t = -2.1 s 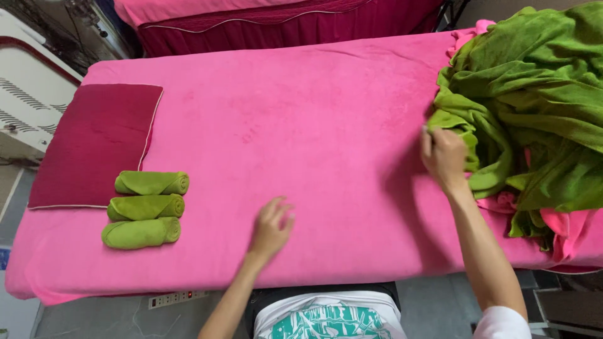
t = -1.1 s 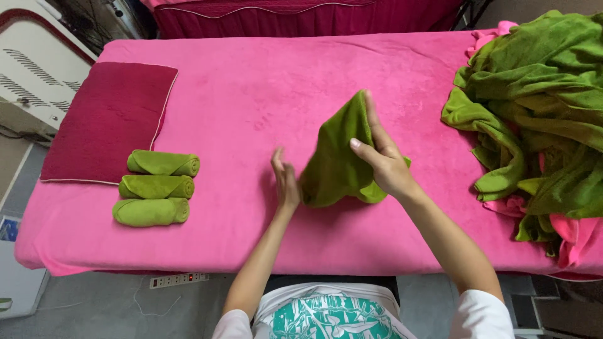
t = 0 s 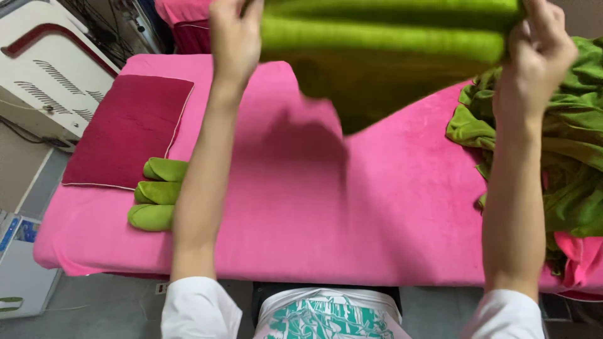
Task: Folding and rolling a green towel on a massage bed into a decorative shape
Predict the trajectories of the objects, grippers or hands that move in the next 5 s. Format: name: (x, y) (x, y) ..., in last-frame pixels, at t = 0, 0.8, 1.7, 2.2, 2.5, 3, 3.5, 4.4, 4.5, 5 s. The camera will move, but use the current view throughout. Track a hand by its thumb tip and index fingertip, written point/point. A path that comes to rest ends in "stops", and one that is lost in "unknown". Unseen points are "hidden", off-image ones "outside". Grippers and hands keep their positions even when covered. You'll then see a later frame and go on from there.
green towel: (382, 52) (324, 205) (320, 198) (315, 198) (314, 200) (321, 188) (328, 15) (309, 217) (308, 205) (316, 175)
right hand: (513, 29)/(514, 2) (380, 189)/(380, 175) (347, 174)/(345, 171) (340, 158)/(339, 156) (369, 198)/(368, 197) (405, 144)/(390, 146) (521, 5)/(517, 16) unknown

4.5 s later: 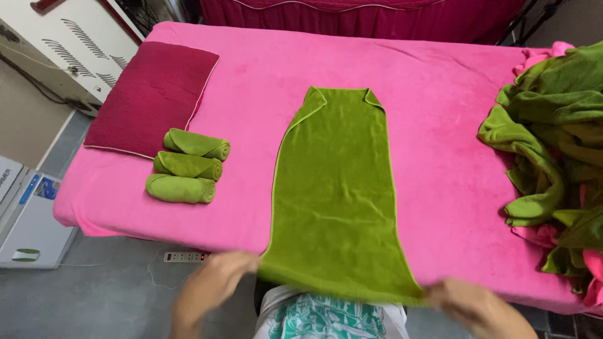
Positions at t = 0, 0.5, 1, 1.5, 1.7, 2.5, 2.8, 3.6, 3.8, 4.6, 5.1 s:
green towel: (335, 198) (339, 165) (340, 157) (341, 152) (339, 140) (376, 98) (369, 162) (384, 187) (372, 181) (351, 171) (352, 162)
left hand: (246, 268)/(259, 265) (327, 134)/(327, 132) (323, 118)/(324, 112) (316, 108)/(315, 106) (295, 95)/(295, 89) (263, 89)/(254, 78) (258, 107)/(253, 103) (242, 131)/(240, 115) (264, 113)/(261, 108) (302, 114)/(301, 112) (311, 116)/(311, 104)
right hand: (439, 312)/(427, 306) (362, 136)/(360, 132) (365, 111)/(363, 109) (374, 103)/(372, 98) (395, 94)/(392, 86) (527, 90)/(541, 78) (527, 115)/(546, 106) (550, 172)/(580, 178) (522, 154)/(545, 148) (404, 126)/(409, 120) (396, 120)/(398, 110)

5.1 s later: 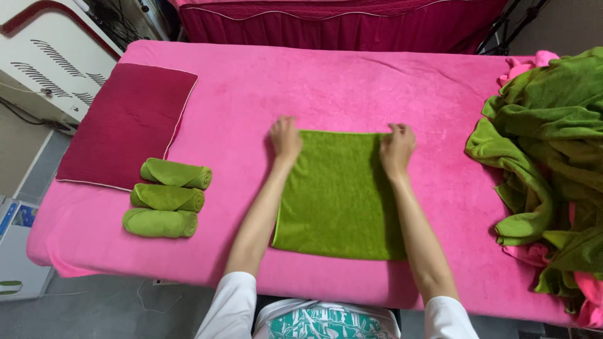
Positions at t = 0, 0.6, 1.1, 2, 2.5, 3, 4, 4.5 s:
left hand: (298, 134)/(297, 122) (339, 175)/(338, 165) (335, 209)/(338, 196) (312, 248)/(305, 232) (310, 257)/(307, 244) (278, 246)/(281, 244) (329, 261)/(328, 248) (290, 257)/(285, 247)
right hand: (385, 136)/(387, 126) (342, 171)/(344, 159) (343, 206)/(341, 191) (365, 247)/(364, 237) (359, 257)/(365, 252) (402, 256)/(397, 254) (343, 263)/(342, 254) (389, 264)/(395, 261)

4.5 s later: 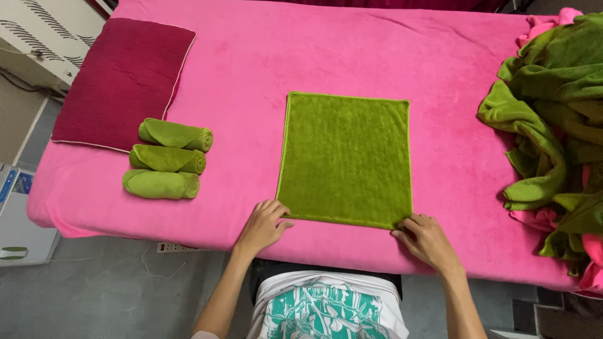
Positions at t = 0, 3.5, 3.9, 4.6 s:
left hand: (294, 224)/(290, 215) (357, 183)/(348, 164) (359, 172)/(357, 149) (345, 153)/(344, 136)
right hand: (392, 232)/(398, 229) (364, 284)/(368, 274) (362, 190)/(365, 180) (350, 151)/(354, 137)

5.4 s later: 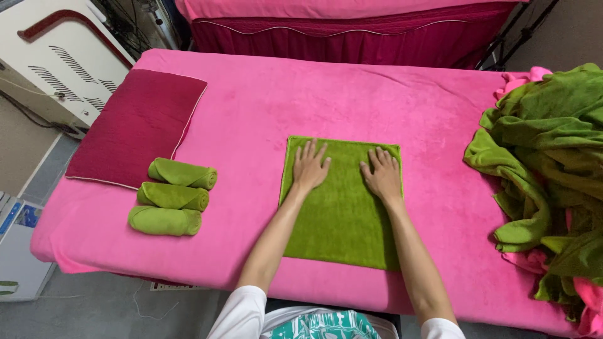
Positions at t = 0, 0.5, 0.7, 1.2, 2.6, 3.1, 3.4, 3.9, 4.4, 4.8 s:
green towel: (341, 202) (341, 202) (341, 202) (341, 202) (341, 202) (341, 202) (341, 202) (341, 202) (341, 202) (344, 185)
left hand: (330, 157)/(326, 143) (322, 151)/(318, 138) (319, 151)/(314, 138) (339, 160)/(334, 145) (299, 226)/(286, 205) (335, 211)/(326, 191) (314, 185)/(302, 168) (323, 143)/(318, 130) (309, 128)/(292, 117) (307, 129)/(299, 127)
right hand: (361, 162)/(368, 150) (362, 155)/(368, 143) (376, 152)/(384, 140) (354, 159)/(360, 147) (381, 229)/(394, 214) (345, 210)/(354, 193) (369, 193)/(378, 181) (362, 152)/(368, 140) (367, 149)/(374, 139) (370, 149)/(381, 140)

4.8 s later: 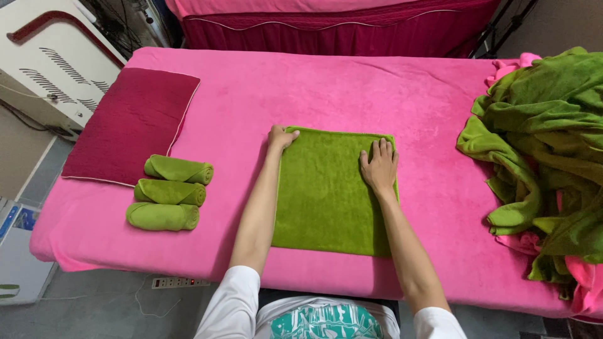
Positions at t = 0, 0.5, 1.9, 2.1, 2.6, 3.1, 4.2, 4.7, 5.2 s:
left hand: (298, 132)/(291, 129) (308, 129)/(303, 124) (316, 139)/(314, 136) (316, 137)/(313, 134) (317, 140)/(316, 137) (317, 142)/(316, 138) (341, 187)/(347, 180) (344, 198)/(354, 192) (347, 202)/(355, 197)
right hand: (362, 151)/(374, 141) (316, 157)/(314, 155) (347, 135)/(347, 132) (330, 146)/(328, 145) (278, 183)/(275, 179) (289, 177)/(285, 175) (356, 140)/(357, 128) stops

